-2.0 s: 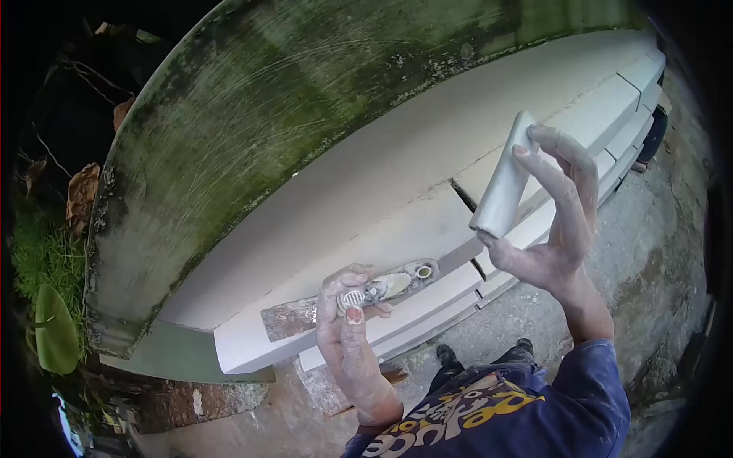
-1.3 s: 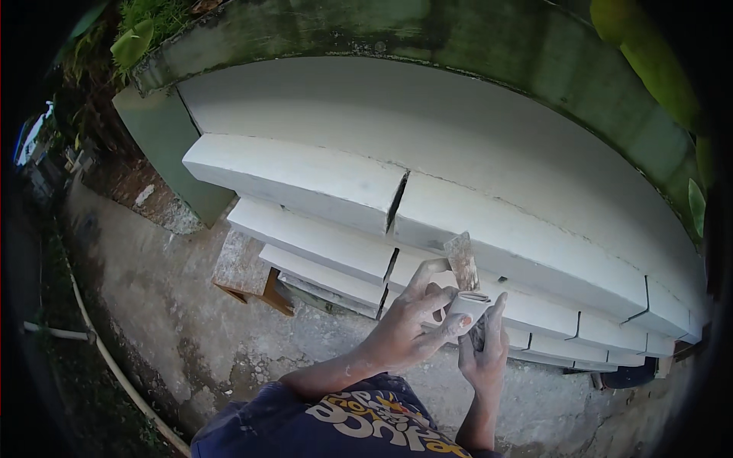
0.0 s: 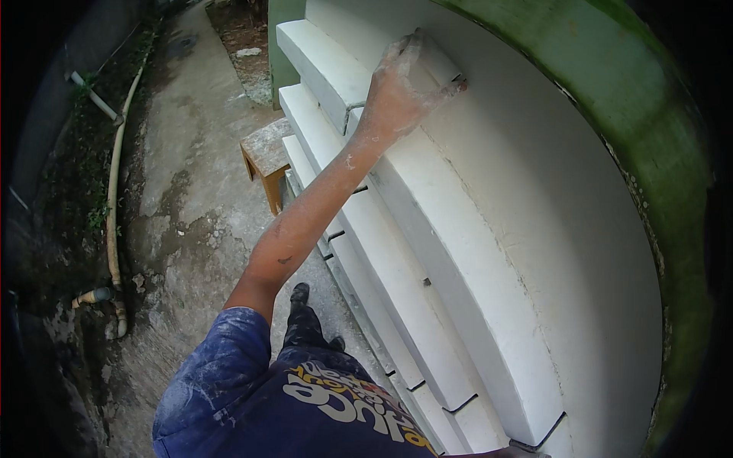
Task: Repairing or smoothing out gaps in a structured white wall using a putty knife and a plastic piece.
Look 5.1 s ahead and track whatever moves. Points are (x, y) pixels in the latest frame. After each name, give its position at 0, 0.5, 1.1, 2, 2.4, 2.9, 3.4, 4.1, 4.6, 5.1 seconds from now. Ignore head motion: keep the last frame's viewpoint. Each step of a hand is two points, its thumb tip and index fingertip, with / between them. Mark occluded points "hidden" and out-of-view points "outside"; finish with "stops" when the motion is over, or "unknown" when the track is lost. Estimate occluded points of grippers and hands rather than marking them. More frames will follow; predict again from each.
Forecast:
plaster-crusted metal putty knife: hidden hidden hidden hidden (407, 319) (406, 298) stops
rolled pale gray sheet: (436, 63) (475, 68) (449, 39) (473, 67) (451, 57) (399, 29) (450, 90) (448, 92) (433, 55) (499, 102)
left hand: (462, 87)/(417, 37) (487, 98)/(462, 49) (442, 31)/(424, 24) (464, 55)/(442, 33) (472, 79)/(447, 57) (435, 53)/(414, 39) (451, 102)/(435, 65) (448, 96)/(426, 72) (450, 78)/(429, 56) (496, 123)/(479, 74)
right hand: (552, 453)/outside (555, 441)/outside (544, 445)/outside (534, 436)/(563, 450) (415, 338)/(418, 314) (411, 323)/(419, 301) stops

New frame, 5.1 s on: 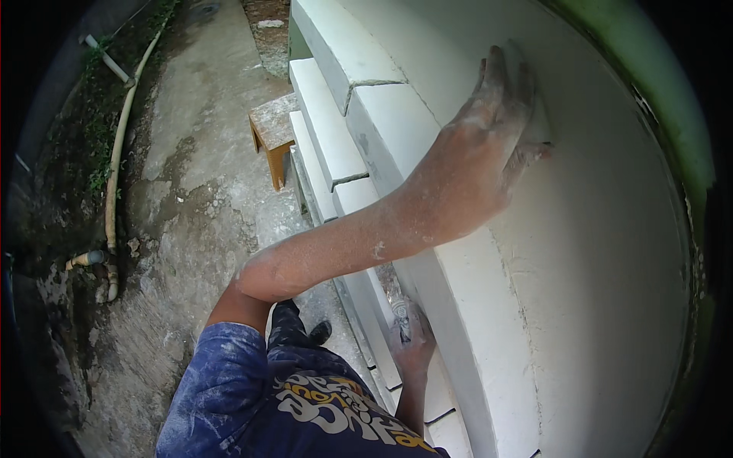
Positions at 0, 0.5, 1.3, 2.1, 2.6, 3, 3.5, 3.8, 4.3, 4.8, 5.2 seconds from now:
plaster-crusted metal putty knife: (397, 303) (396, 302) (396, 302) (400, 304) (394, 308) (398, 364) (476, 145) (459, 129) (445, 133) (454, 138) (450, 124)
rolled pale gray sheet: (530, 97) (486, 31) (454, 41) (458, 65) (408, 39) (383, 18) (374, 22) (370, 27) (365, 29) (359, 31) (356, 31)
left hand: (523, 122)/(510, 59) (501, 80)/(491, 43) (461, 84)/(446, 46) (462, 83)/(437, 69) (425, 54)/(396, 40) (405, 25)/(378, 9) (386, 38)/(367, 7) (380, 43)/(365, 9) (371, 49)/(364, 8) (363, 51)/(361, 13) (360, 52)/(357, 14)
right hand: (397, 325)/(407, 302) (398, 324)/(406, 302) (397, 324)/(405, 303) (401, 320)/(410, 299) (397, 329)/(406, 307) (385, 375)/(404, 340) (476, 183)/(477, 131) (454, 164)/(454, 109) (434, 163)/(446, 114) (445, 167)/(449, 119) (443, 156)/(445, 104)

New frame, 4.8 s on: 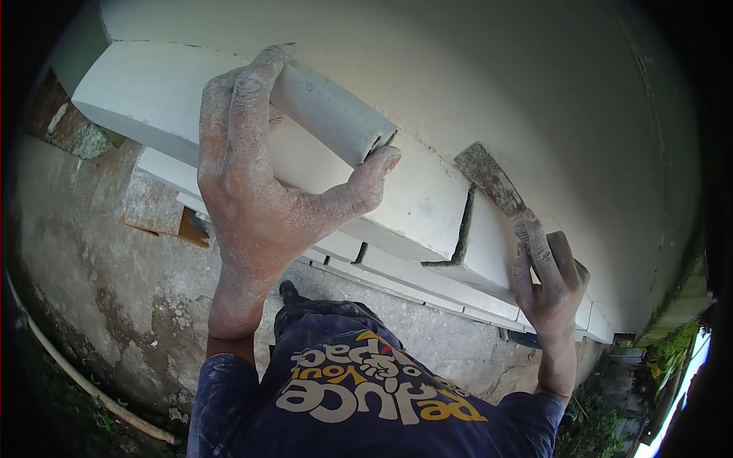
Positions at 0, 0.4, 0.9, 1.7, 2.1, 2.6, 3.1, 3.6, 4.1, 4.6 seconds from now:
plaster-crusted metal putty knife: (523, 221) (518, 210) (521, 211) (508, 196) (508, 196) (499, 186) (512, 199) (503, 188) (510, 189) (513, 196)
rolled pale gray sheet: (332, 112) (321, 113) (345, 113) (339, 108) (338, 108) (325, 107) (340, 104) (330, 107) (353, 105) (338, 109)
left hand: (362, 150)/(307, 63) (357, 153)/(298, 72) (372, 145)/(313, 54) (374, 140)/(302, 55) (373, 140)/(306, 51) (361, 139)/(289, 56) (373, 134)/(298, 53) (373, 138)/(297, 53) (387, 137)/(310, 55) (393, 135)/(290, 50)
right hand: (522, 247)/(521, 211) (520, 241)/(519, 200) (521, 238)/(523, 200) (512, 230)/(510, 190) (513, 232)/(513, 191) (507, 223)/(504, 181) (512, 227)/(515, 187) (510, 223)/(512, 182) (512, 223)/(517, 182) (514, 223)/(519, 183)

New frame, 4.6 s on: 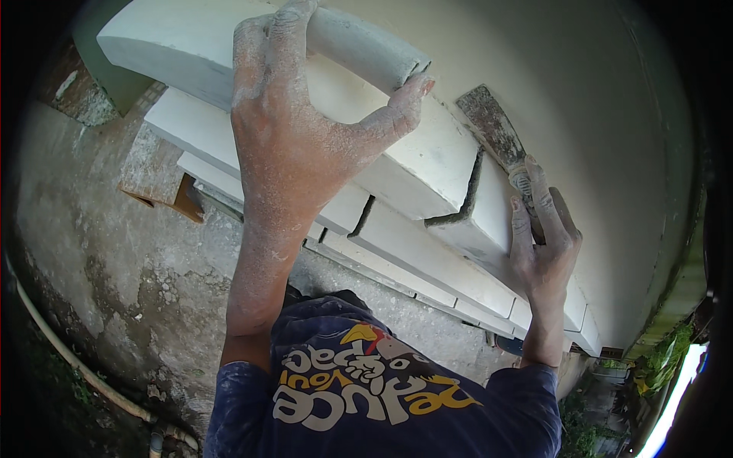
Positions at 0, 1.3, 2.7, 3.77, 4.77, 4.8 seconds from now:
plaster-crusted metal putty knife: (520, 171) (518, 168) (517, 165) (527, 204) stops
rolled pale gray sheet: (365, 49) (345, 50) (327, 54) (342, 90) stops
left hand: (412, 83)/outside (387, 85)/(326, 12) (372, 87)/(306, 10) (368, 131)/(319, 33) (376, 131)/(315, 29) (376, 132)/(316, 29)
right hand: (520, 199)/(527, 156) (517, 204)/(527, 159) (518, 199)/(527, 155) (520, 233)/(531, 195) (522, 230)/(535, 190) (522, 227)/(534, 187)

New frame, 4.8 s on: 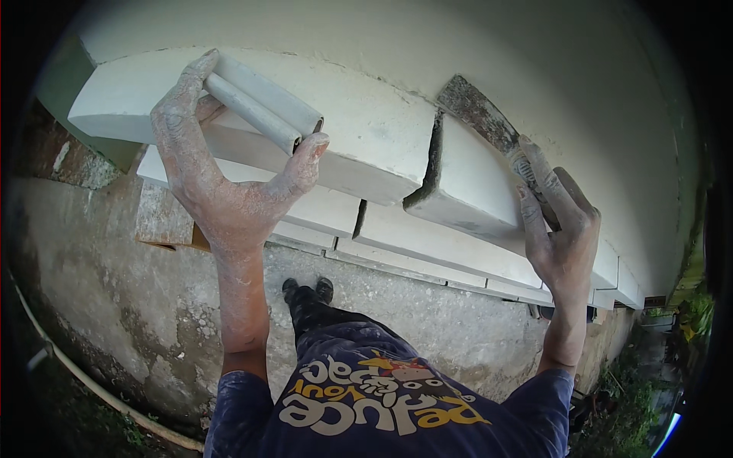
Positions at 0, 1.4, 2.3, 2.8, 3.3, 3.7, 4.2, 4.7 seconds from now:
plaster-crusted metal putty knife: (517, 155) (498, 142) (495, 138) (498, 138) (493, 139) (494, 139) (508, 143) (507, 145)
left hand: (312, 128)/(215, 60) (318, 138)/(208, 68) (321, 134)/(208, 67) (325, 136)/(218, 65) (318, 137)/(209, 70) (331, 124)/(216, 62) (332, 127)/(215, 62) (337, 127)/(221, 61)
right hand: (518, 185)/(517, 136) (513, 181)/(506, 131) (512, 176)/(502, 129) (514, 177)/(506, 128) (506, 175)/(500, 125) (509, 175)/(502, 127) (511, 175)/(507, 128) (518, 177)/(514, 131)

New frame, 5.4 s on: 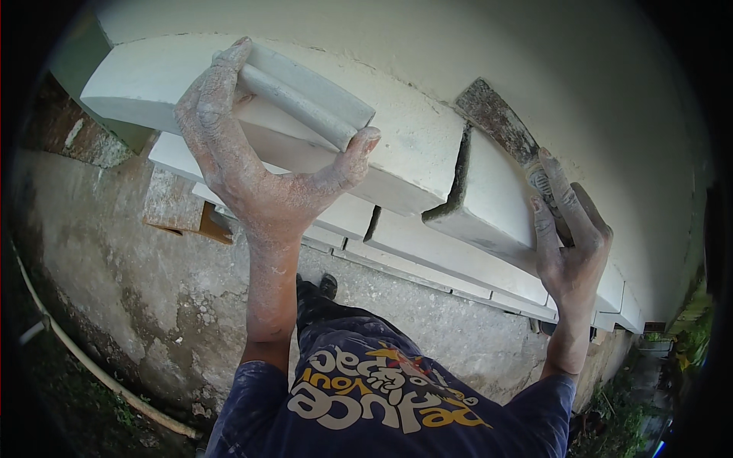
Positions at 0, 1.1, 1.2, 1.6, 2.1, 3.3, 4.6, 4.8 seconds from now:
plaster-crusted metal putty knife: (535, 167) (535, 161) (528, 151) (513, 148) (511, 141) (501, 140) (507, 143) (486, 132)
rolled pale gray sheet: (305, 94) (327, 95) (328, 93) (327, 94) (349, 93) (344, 103) (347, 111) (335, 111)
left hand: (368, 128)/(265, 49) (370, 130)/(278, 46) (374, 132)/(286, 45) (382, 133)/(283, 46) (402, 144)/(295, 50) (399, 161)/(293, 58) (402, 179)/(296, 63) (392, 173)/(292, 65)
right hand: (540, 201)/(543, 155) (541, 189)/(539, 142) (542, 188)/(539, 139) (529, 179)/(522, 130) (520, 176)/(511, 123) (510, 176)/(500, 122) (514, 180)/(510, 124) (503, 178)/(497, 123)

